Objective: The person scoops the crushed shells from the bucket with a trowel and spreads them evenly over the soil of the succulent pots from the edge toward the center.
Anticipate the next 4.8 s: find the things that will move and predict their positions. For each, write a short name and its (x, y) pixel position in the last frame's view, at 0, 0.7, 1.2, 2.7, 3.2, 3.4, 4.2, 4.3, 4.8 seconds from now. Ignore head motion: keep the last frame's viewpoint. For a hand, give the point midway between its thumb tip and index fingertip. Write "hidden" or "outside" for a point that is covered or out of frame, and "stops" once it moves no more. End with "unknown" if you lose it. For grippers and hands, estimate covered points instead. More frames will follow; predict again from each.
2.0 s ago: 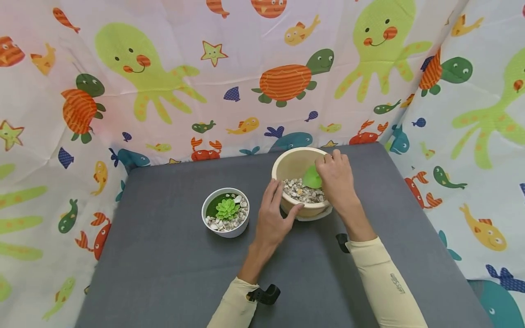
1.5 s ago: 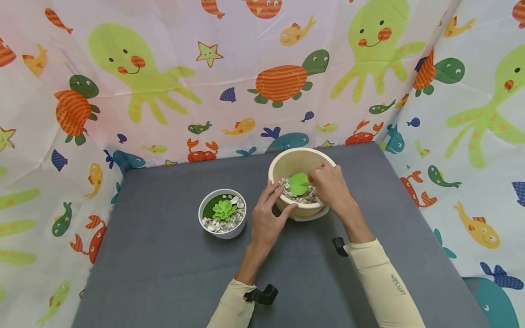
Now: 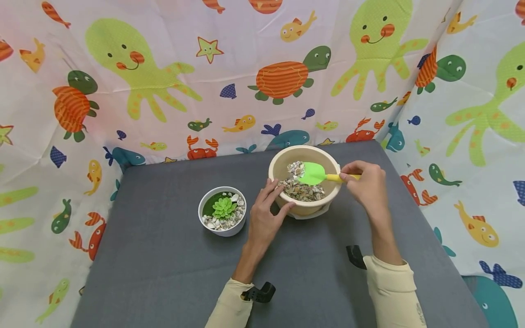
green trowel with yellow handle: (319, 175) (304, 178) (274, 183) (228, 197) (237, 180) (265, 162) (316, 176) (315, 177) (311, 183)
left hand: (291, 195) (259, 195) (228, 202) (217, 216) (218, 221) (218, 228) (279, 193) (283, 192) (285, 193)
right hand: (343, 173) (328, 175) (297, 180) (242, 195) (256, 181) (287, 167) (326, 173) (324, 175) (320, 179)

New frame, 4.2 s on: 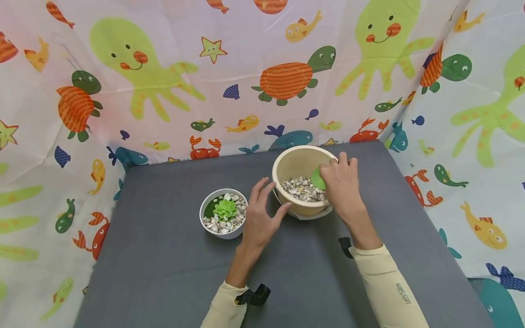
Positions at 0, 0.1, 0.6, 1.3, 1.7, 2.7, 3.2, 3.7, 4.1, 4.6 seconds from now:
green trowel with yellow handle: (320, 177) (318, 178) (315, 184) (310, 182) (319, 178) (308, 173) (280, 181) (248, 193) (236, 202) (231, 200)
left hand: (283, 194) (287, 193) (289, 193) (288, 194) (289, 193) (272, 195) (237, 202) (218, 212) (218, 218) (219, 218)
right hand: (330, 174) (328, 176) (324, 180) (328, 176) (340, 174) (332, 171) (303, 177) (270, 186) (252, 195) (243, 198)

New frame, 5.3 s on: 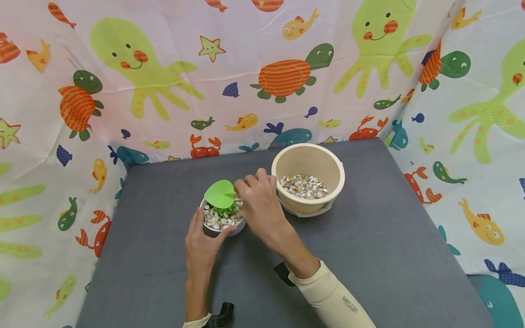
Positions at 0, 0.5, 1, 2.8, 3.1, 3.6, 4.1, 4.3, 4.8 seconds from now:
green trowel with yellow handle: (227, 193) (291, 160) (321, 173) hidden (321, 175) (314, 173) (283, 179) (266, 184) (234, 199)
left hand: (220, 218) (222, 226) (254, 198) (288, 191) (287, 191) (277, 201) (230, 207) (221, 212) (217, 219)
right hand: (243, 191) (311, 161) (331, 169) unknown

